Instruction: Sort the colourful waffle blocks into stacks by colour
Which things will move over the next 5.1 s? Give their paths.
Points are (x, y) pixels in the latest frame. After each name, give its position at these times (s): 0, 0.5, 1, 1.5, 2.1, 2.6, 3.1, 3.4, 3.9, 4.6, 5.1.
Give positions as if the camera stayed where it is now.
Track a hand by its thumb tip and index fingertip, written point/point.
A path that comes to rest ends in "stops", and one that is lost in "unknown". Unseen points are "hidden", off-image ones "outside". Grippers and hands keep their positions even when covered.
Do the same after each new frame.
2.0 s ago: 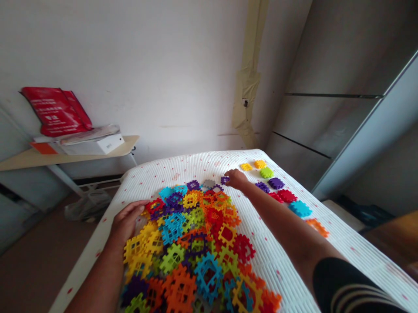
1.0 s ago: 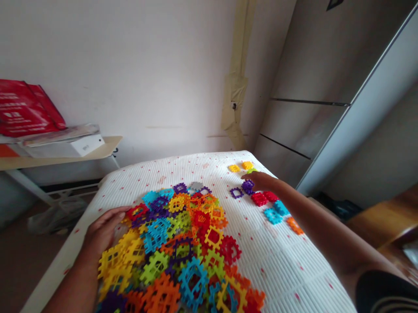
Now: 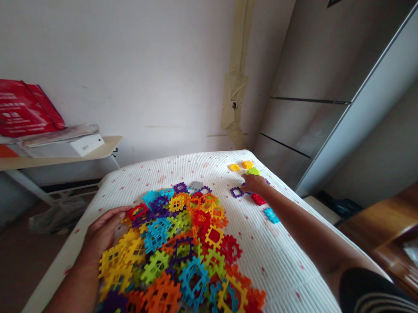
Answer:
purple window waffle block: (180, 188) (180, 188) (180, 188) (180, 188) (178, 188) (185, 188) (203, 203) (203, 202) (203, 200) (251, 183) (250, 185)
right hand: (242, 188)/(243, 178) (243, 189)/(244, 181) (244, 190)/(244, 181) (239, 183)/(238, 174) (182, 193)/(174, 187) (190, 184)/(187, 184) (217, 201)/(205, 200) (215, 203)/(202, 197) (210, 208)/(198, 197) (258, 186)/(247, 180) (257, 188)/(243, 182)

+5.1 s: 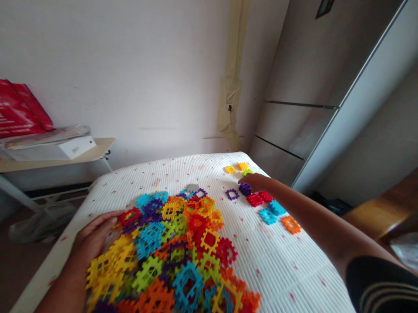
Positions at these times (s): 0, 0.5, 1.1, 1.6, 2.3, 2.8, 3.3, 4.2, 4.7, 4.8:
purple open-frame waffle block: (201, 193) (201, 193) (201, 193) (210, 191) (224, 189) (230, 192) stops
orange open-frame waffle block: (193, 201) (193, 201) (193, 201) (204, 200) (218, 199) (220, 197) (220, 197) (220, 197) (216, 197) (215, 196)
right hand: (252, 190)/(238, 184) (253, 192)/(240, 185) (231, 184)/(221, 183) (194, 196)/(199, 187) (219, 186)/(224, 181) (224, 189)/(230, 184) (226, 192)/(230, 186) (226, 191)/(231, 186) (219, 201)/(214, 195) (219, 200)/(213, 195)

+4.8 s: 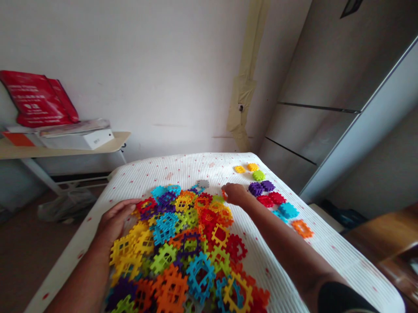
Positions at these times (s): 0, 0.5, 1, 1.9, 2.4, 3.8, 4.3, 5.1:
orange open-frame waffle block: (225, 194) (232, 219) (232, 225) (235, 233) (237, 234) (241, 237) stops
purple window waffle block: hidden hidden hidden hidden hidden (222, 206) (244, 213) (238, 195)
left hand: (136, 205)/(138, 202) (134, 206)/(133, 202) (114, 231)/(113, 225) (110, 246)/(111, 240) (121, 240)/(119, 231) (217, 210)/(209, 203) (235, 220)/(231, 207) (230, 204)/(230, 189)
right hand: (229, 197)/(223, 192) (237, 227)/(228, 213) (235, 234)/(231, 218) (239, 230)/(233, 226) (238, 231)/(234, 229) (242, 219)/(235, 215) (244, 224)/(244, 203) (240, 223)/(237, 205)

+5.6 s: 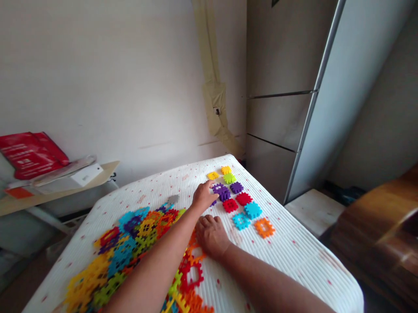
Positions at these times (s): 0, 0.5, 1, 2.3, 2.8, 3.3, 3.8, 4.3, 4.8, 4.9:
purple window waffle block: hidden hidden hidden hidden (184, 222) (199, 228) (199, 222) (216, 187) (221, 189) (221, 189)
left hand: (216, 195)/(215, 183) (220, 196)/(219, 185) (221, 197)/(219, 184) (128, 225)/(130, 227) (178, 223)/(179, 219) (190, 238)/(194, 218) (192, 229)/(197, 214) (215, 194)/(213, 182) (219, 195)/(218, 183) (219, 195)/(218, 183)
right hand: (198, 231)/(198, 229) (197, 232)/(197, 229) (198, 232)/(197, 228) (212, 243)/(207, 250) (197, 232)/(197, 226) (204, 226)/(208, 228) (208, 223)/(209, 231) (209, 239)/(205, 243) stops

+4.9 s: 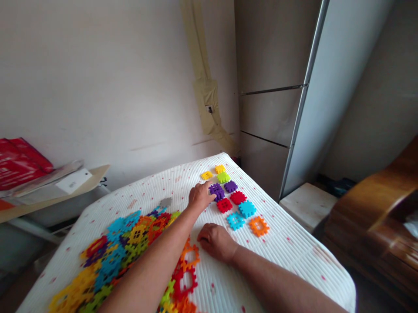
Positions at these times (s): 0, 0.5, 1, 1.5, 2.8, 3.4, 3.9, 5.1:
purple open-frame waffle block: hidden hidden hidden hidden (161, 217) (195, 226) (194, 220) (204, 199)
left hand: (213, 195)/(211, 183) (214, 195)/(212, 184) (216, 196)/(213, 184) (176, 208)/(181, 202) (158, 215)/(157, 217) (188, 236)/(188, 222) (189, 229)/(194, 214) (202, 206)/(203, 194)
right hand: (204, 241)/(198, 245) (204, 241)/(198, 244) (205, 241)/(198, 245) (204, 241)/(199, 248) (200, 238)/(196, 241) (199, 229)/(202, 226) (202, 226)/(201, 225) (208, 237)/(207, 240)

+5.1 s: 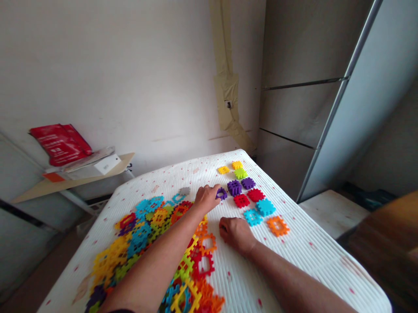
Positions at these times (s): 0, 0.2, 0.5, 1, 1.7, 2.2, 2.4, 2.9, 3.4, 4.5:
purple window waffle block: hidden hidden (125, 229) (123, 227) (124, 227) (148, 227) (178, 229) (212, 226) (215, 222) (234, 182)
left hand: (218, 199)/(220, 187) (219, 199)/(220, 189) (206, 199)/(206, 188) (122, 237)/(129, 228) (126, 235)/(128, 236) (146, 224)/(149, 216) (175, 227)/(178, 219) (207, 229)/(210, 217) (211, 231)/(216, 215) (230, 189)/(231, 179)
right hand: (225, 228)/(223, 231) (225, 228)/(223, 232) (225, 228)/(224, 234) (225, 228)/(224, 234) (225, 229)/(223, 234) (222, 228)/(221, 232) (215, 228)/(213, 232) (217, 221)/(223, 230) (222, 212)/(224, 226) (220, 228)/(218, 231)

